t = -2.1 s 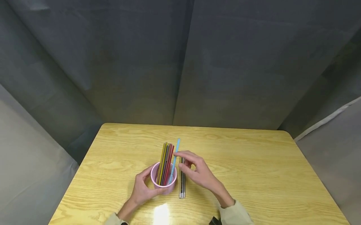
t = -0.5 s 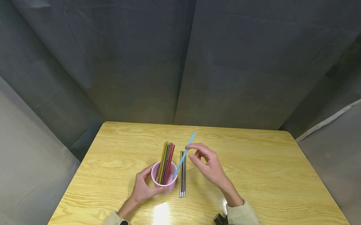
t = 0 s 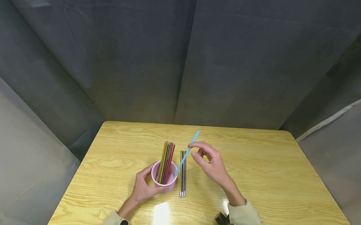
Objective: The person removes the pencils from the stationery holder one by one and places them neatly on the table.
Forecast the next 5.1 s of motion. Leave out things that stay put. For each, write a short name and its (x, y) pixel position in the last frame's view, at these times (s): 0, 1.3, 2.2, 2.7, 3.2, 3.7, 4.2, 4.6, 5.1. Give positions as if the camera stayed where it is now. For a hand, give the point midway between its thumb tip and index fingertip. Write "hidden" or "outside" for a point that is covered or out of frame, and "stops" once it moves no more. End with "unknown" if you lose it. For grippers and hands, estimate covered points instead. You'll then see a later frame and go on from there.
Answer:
light blue pencil: (187, 154) (192, 165) (190, 171) (190, 172) stops
right hand: (196, 150) (195, 155) (194, 160) (194, 161) (193, 162) (193, 164) (188, 163) (182, 163) (177, 164)

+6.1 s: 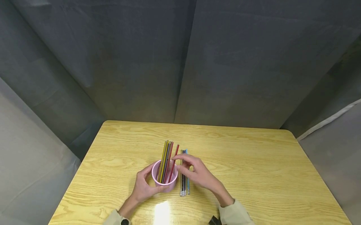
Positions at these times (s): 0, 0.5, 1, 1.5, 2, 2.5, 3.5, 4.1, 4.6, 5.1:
red pencil: (174, 164) (175, 162) (177, 161) (180, 158) (183, 156) (188, 157) (193, 161) (194, 167) stops
right hand: (180, 162) (182, 160) (184, 158) (187, 154) (191, 151) (198, 147) (199, 149) (198, 154) stops

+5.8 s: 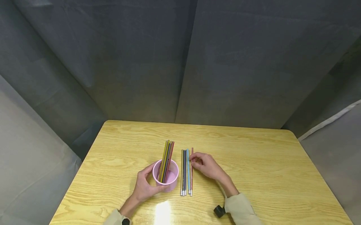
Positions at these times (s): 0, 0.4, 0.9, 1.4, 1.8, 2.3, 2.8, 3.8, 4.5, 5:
red pencil: (169, 162) (169, 162) (169, 162) (169, 162) (169, 162) (169, 162) (171, 164) (174, 162) (176, 160) (178, 158)
right hand: (195, 160) (195, 160) (194, 156) (190, 154) (187, 155) (181, 159) (179, 162) (179, 162) (181, 160) (184, 158)

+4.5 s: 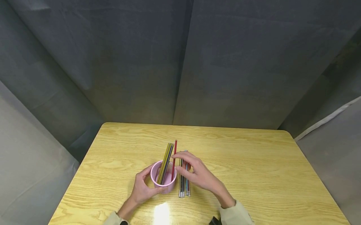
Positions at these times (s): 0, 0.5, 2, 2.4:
red pencil: (174, 161) (176, 159) (190, 157) (193, 159)
right hand: (179, 161) (182, 159) (195, 150) (196, 150)

